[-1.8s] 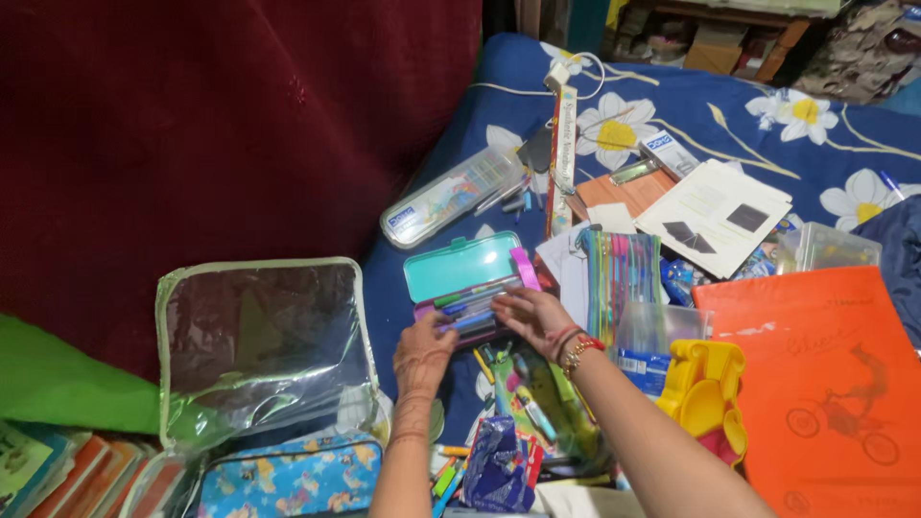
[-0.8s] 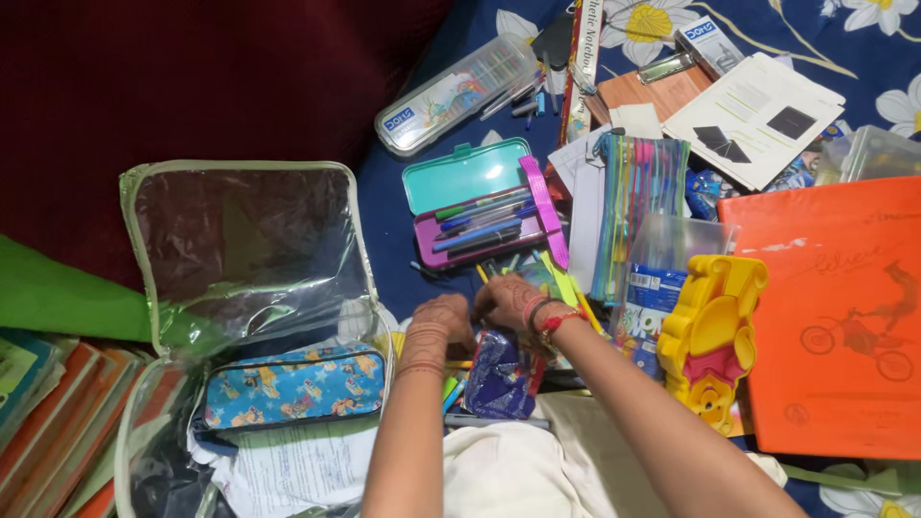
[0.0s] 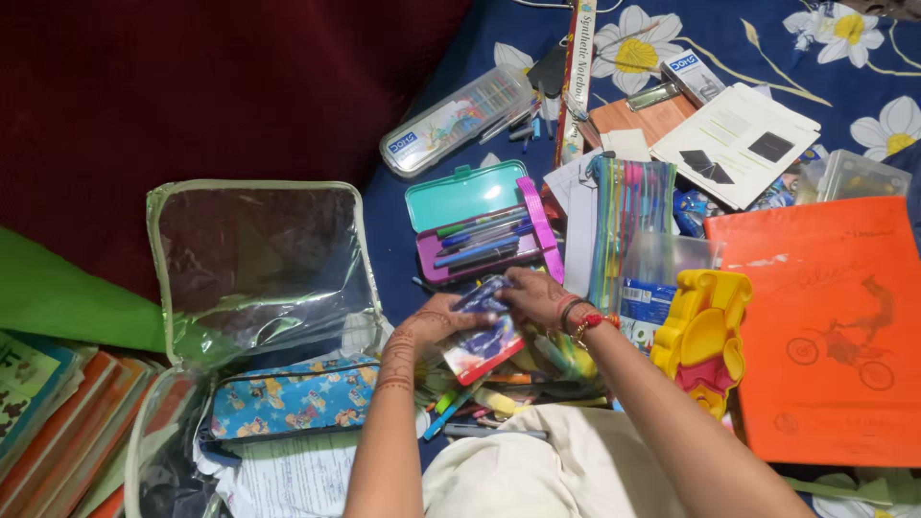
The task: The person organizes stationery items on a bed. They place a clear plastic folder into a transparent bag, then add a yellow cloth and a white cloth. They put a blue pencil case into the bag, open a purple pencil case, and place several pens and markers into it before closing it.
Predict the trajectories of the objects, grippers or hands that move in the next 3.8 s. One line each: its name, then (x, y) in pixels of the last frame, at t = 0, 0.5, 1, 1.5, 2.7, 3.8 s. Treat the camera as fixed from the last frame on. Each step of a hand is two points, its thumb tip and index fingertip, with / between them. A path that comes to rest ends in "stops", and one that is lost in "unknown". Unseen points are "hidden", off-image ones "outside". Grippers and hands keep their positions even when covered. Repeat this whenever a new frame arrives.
dark blue plastic wrapper: (486, 309) (555, 197) (570, 198) stops
red crayon box: (482, 350) (441, 338) (427, 310) stops
bunch of pens: (482, 396) (482, 396) (461, 386) (467, 343) (478, 225) (482, 237)
left hand: (488, 322)/(485, 320) (426, 334)/(416, 320) (452, 346)/(444, 341) (481, 330)/(468, 323) (452, 235)/(457, 219) (479, 179)/(450, 165)
right hand: (500, 290)/(504, 293) (580, 209)/(591, 210) (505, 387)/(497, 370) (491, 337)/(488, 327) (518, 228)/(514, 216) (553, 219)/(547, 197)

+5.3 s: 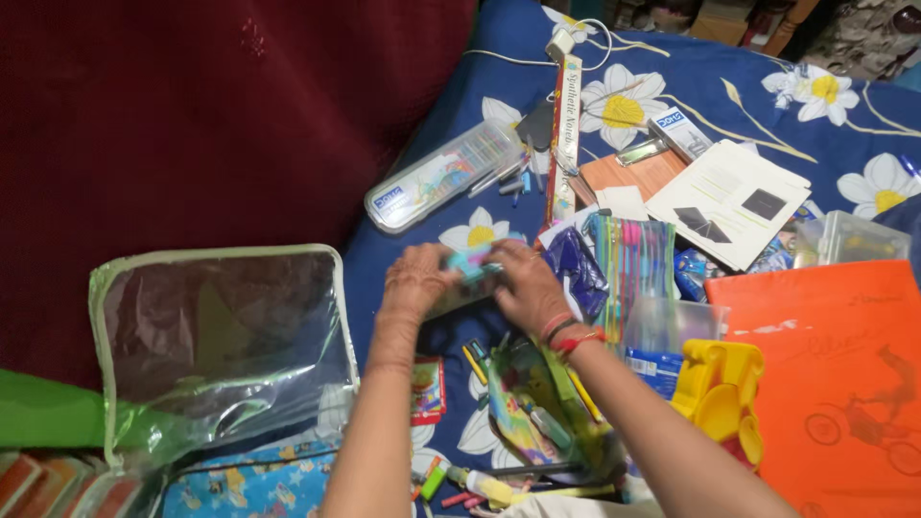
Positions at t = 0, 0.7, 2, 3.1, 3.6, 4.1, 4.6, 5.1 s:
purple pencil case with teal lid: (468, 273) (444, 258) (445, 277) stops
red crayon box: (419, 391) (419, 391) (419, 391) (419, 391) (419, 391) (419, 391) (416, 380) (411, 373)
multicolored green pouch: (544, 410) (544, 410) (544, 430) (594, 368) (578, 370) (558, 386) stops
left hand: (457, 274)/(447, 252) (439, 317)/(433, 275) (489, 400)/(488, 382) (489, 390)/(454, 365) (471, 424)/(465, 392) (472, 380)/(466, 370) (418, 396)/(391, 421) (427, 370)/(423, 360)
right hand: (503, 288)/(487, 262) (496, 333)/(465, 284) (533, 361)/(532, 344) (596, 340)/(623, 307) (552, 352)/(548, 323) (491, 390)/(490, 346) (475, 377)/(470, 343) (447, 391)/(439, 372)

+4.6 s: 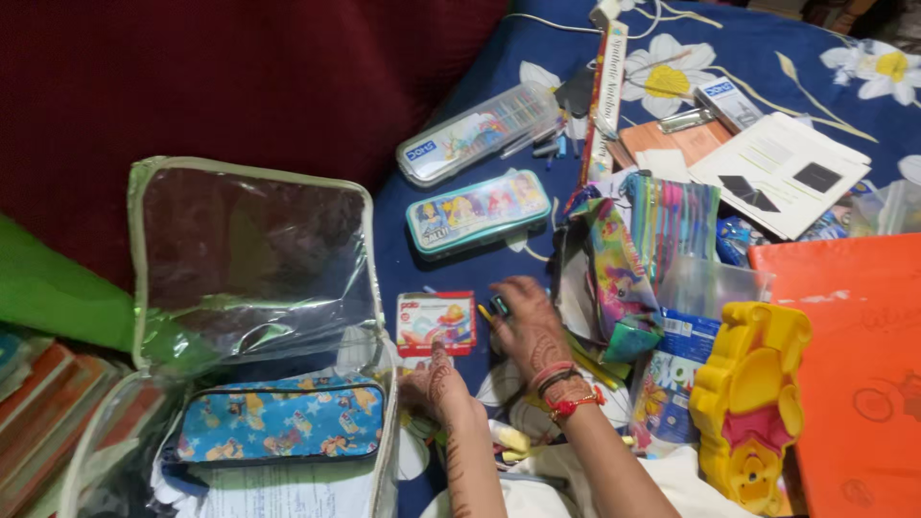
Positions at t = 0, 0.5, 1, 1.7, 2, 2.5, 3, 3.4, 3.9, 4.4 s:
red crayon box: (436, 322) (436, 304) (485, 274) (516, 272) (519, 288) (530, 294) (544, 294) (546, 304) (543, 312) (528, 310)
left hand: (437, 339)/(408, 363) (450, 308)/(446, 301) (460, 278)/(464, 261) (511, 260)/(450, 235) (495, 259)/(484, 234) (533, 278)/(505, 258) (561, 311)/(515, 260) (543, 303)/(524, 259) (541, 303)/(527, 274) (521, 294)/(511, 281)
right hand: (497, 321)/(496, 287) (470, 326)/(464, 308) (539, 254)/(526, 283) (551, 266)/(531, 257) (523, 283)/(510, 277) (540, 279)/(535, 271) (552, 287)/(550, 287) (554, 288)/(551, 294) (546, 300)/(545, 294) (536, 309)/(532, 293)

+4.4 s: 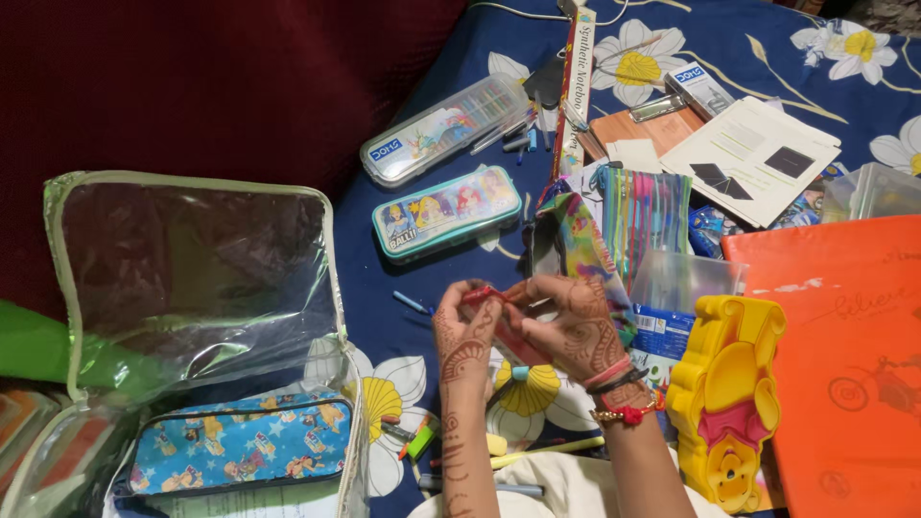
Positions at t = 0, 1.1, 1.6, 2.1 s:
red crayon box: (502, 321) (466, 308) (466, 304) (480, 294)
left hand: (499, 301)/(488, 286) (462, 289)/(440, 271) (439, 291)/(425, 251) (417, 299)/(435, 281)
right hand: (512, 318)/(508, 300) (515, 325)/(497, 303) (500, 324)/(485, 298) (500, 305)/(502, 276)

